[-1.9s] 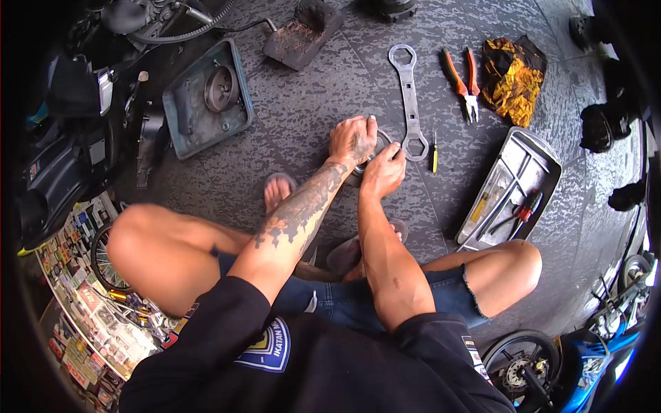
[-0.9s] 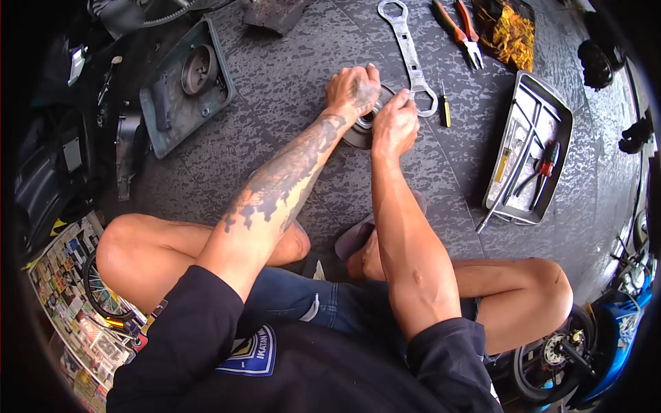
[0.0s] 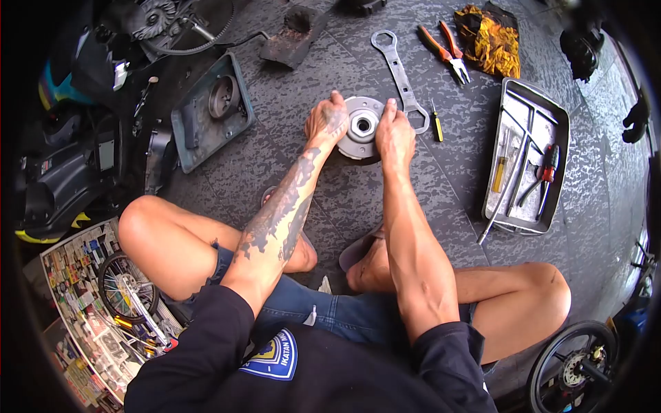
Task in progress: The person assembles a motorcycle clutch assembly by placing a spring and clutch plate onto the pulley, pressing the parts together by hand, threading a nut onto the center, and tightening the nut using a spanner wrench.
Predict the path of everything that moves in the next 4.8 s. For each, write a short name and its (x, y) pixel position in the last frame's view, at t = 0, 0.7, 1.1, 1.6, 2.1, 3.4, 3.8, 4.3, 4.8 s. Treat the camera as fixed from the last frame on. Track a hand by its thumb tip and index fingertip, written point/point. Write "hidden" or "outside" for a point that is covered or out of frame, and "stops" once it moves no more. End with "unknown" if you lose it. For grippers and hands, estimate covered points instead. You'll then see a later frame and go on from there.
round metal clutch pulley assembly: (362, 129) (364, 128) (354, 122) (293, 94) (345, 121) (357, 122) (351, 123) stops
flat silver double-ended spanner wrench: (400, 78) (400, 78) (400, 78) (400, 78) (400, 78) (395, 78) (424, 66) (433, 131) (402, 142)
left hand: (334, 90)/(334, 110) (340, 79)/(329, 98) (321, 76)/(324, 94) (229, 98)/(264, 72) (320, 74)/(324, 85) (357, 92)/(356, 85) (307, 89)/(327, 82) (344, 127)/(386, 132) (309, 98)/(326, 106)
right hand: (394, 100)/(391, 116) (399, 92)/(399, 114) (385, 83)/(391, 100) (287, 81)/(315, 57) (374, 90)/(383, 104) (389, 83)/(407, 67) (422, 55)/(430, 63) (450, 122)/(447, 127) (374, 135)/(387, 142)

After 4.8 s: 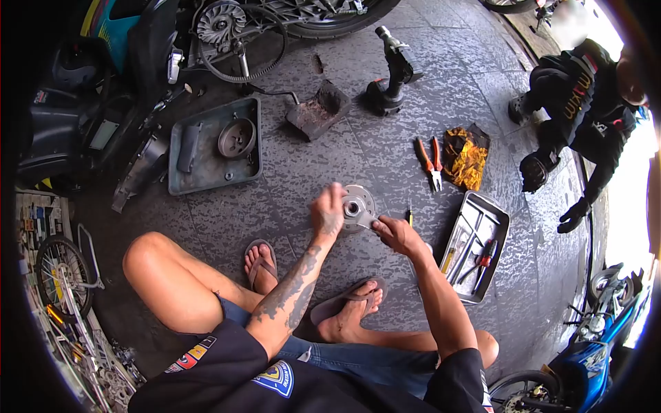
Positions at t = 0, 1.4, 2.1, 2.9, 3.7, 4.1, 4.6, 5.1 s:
flat silver double-ended spanner wrench: (393, 232) (399, 217) (391, 230) (386, 239) (367, 248) (350, 245) (381, 245) (389, 236)
left hand: (336, 183)/(343, 191) (352, 187)/(353, 166) (368, 198)/(370, 186) (374, 196)/(369, 188) (374, 195)/(368, 192) (374, 194)/(370, 191) (371, 188)/(369, 188) (372, 188)/(364, 188)
right hand: (375, 224)/(378, 229) (375, 212)/(380, 218) (371, 222)/(373, 230) (368, 225)/(369, 236) (359, 233)/(357, 245) (353, 232)/(343, 238) (367, 226)/(368, 236) (372, 223)/(372, 233)

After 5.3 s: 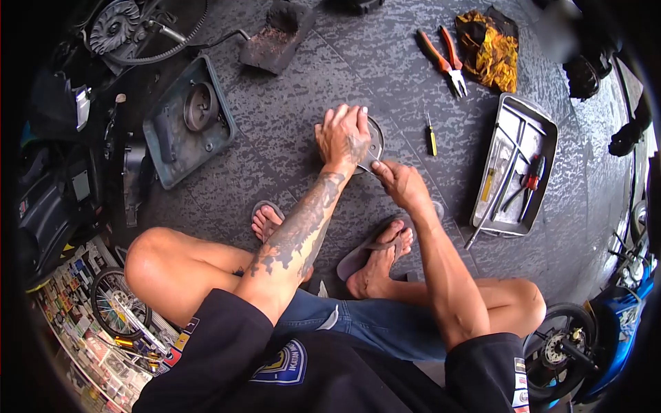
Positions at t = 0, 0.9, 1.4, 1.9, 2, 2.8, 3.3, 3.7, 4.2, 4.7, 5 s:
flat silver double-ended spanner wrench: (396, 181) (402, 177) (398, 178) (366, 196) (381, 191) (358, 192) (408, 170) (381, 186) (400, 182) (410, 159) (353, 193)
right hand: (375, 164)/(378, 173) (376, 161)/(382, 166) (377, 161)/(383, 170) (365, 174)/(361, 183) (369, 170)/(368, 178) (359, 172)/(354, 176) (382, 153)/(387, 160) (373, 167)/(373, 172) (378, 162)/(382, 170) (382, 151)/(388, 157) (360, 172)/(355, 175)

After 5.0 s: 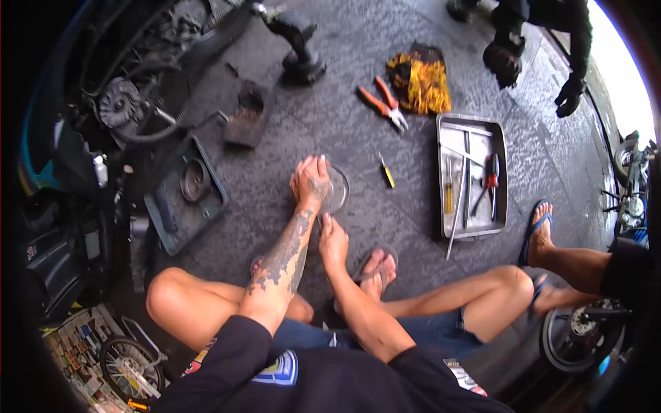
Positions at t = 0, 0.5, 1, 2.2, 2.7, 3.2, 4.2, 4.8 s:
round metal clutch pulley assembly: (327, 189) (325, 188) (323, 185) (326, 191) (323, 191) (282, 196) (329, 183) (328, 181)
flat silver double-ended spanner wrench: (329, 232) (373, 184) (367, 167) (344, 235) (423, 99) (402, 132) (362, 206) (379, 192)
dirty yellow and black rag: (418, 81) (418, 81) (418, 81) (418, 81) (415, 75) (345, 138) (319, 160) (319, 160)
left hand: (324, 153)/(325, 160) (326, 161)/(323, 162) (319, 160)/(323, 157) (319, 150)/(325, 166) (310, 160)/(312, 170) (248, 169)/(261, 180) (304, 149)/(316, 162) (345, 176)/(342, 162)
right hand: (331, 213)/(329, 218) (341, 186)/(354, 185) (338, 182)/(354, 180) (330, 223)/(339, 231) (412, 94)/(429, 96) (369, 128)/(367, 119) (356, 197)/(363, 208) (354, 189)/(367, 198)

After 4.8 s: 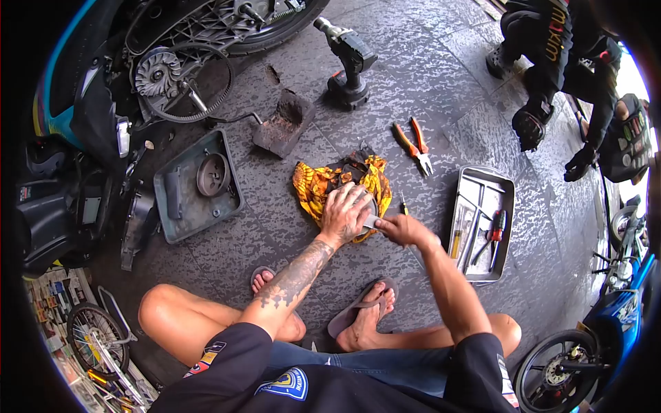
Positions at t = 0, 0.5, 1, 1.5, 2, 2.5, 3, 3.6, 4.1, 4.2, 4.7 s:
flat silver double-ended spanner wrench: (398, 229) (351, 255) (398, 214) (342, 257) (395, 229) (361, 252) (403, 210) (398, 213) (344, 255) (363, 255) (397, 197)
left hand: (371, 209)/(370, 195) (357, 196)/(367, 193) (366, 205)/(370, 190) (362, 196)/(368, 192) (366, 200)/(367, 192) (360, 196)/(363, 190) (364, 199)/(369, 189) (360, 197)/(367, 191) (350, 186)/(366, 192) (350, 185)/(364, 190) (360, 199)/(366, 191)
right hand: (375, 222)/(384, 233) (352, 241)/(347, 248) (375, 217)/(384, 221) (346, 239)/(339, 242) (373, 226)/(379, 236) (357, 233)/(353, 237) (374, 216)/(382, 216) (375, 215)/(385, 217) (346, 241)/(341, 246) (357, 240)/(356, 248) (374, 207)/(385, 205)

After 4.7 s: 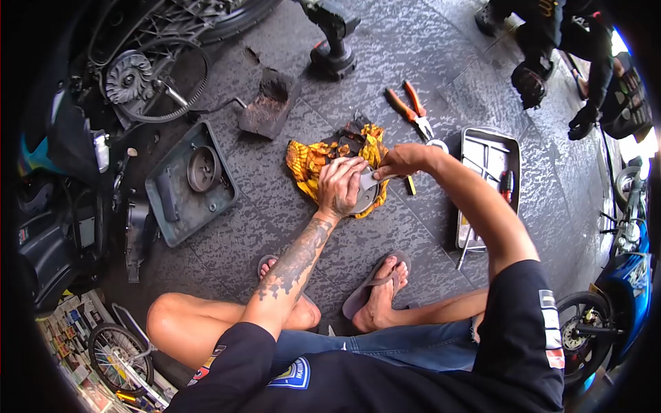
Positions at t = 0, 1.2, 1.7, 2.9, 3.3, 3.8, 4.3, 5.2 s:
flat silver double-ended spanner wrench: (399, 165) (389, 219) (384, 224) (394, 158) (373, 229) (398, 220) (385, 230) (402, 178)
left hand: (360, 172)/(366, 162) (359, 162)/(365, 163) (356, 159)/(359, 162) (350, 155)/(356, 160) (337, 151)/(352, 165) (353, 156)/(358, 167) (337, 157)/(348, 171) (355, 166)/(353, 175)
right hand: (376, 179)/(387, 175) (373, 205)/(378, 211) (371, 208)/(372, 216) (373, 176)/(391, 175) (362, 213)/(362, 221) (379, 209)/(388, 218) (374, 216)/(375, 224) (379, 190)/(396, 186)

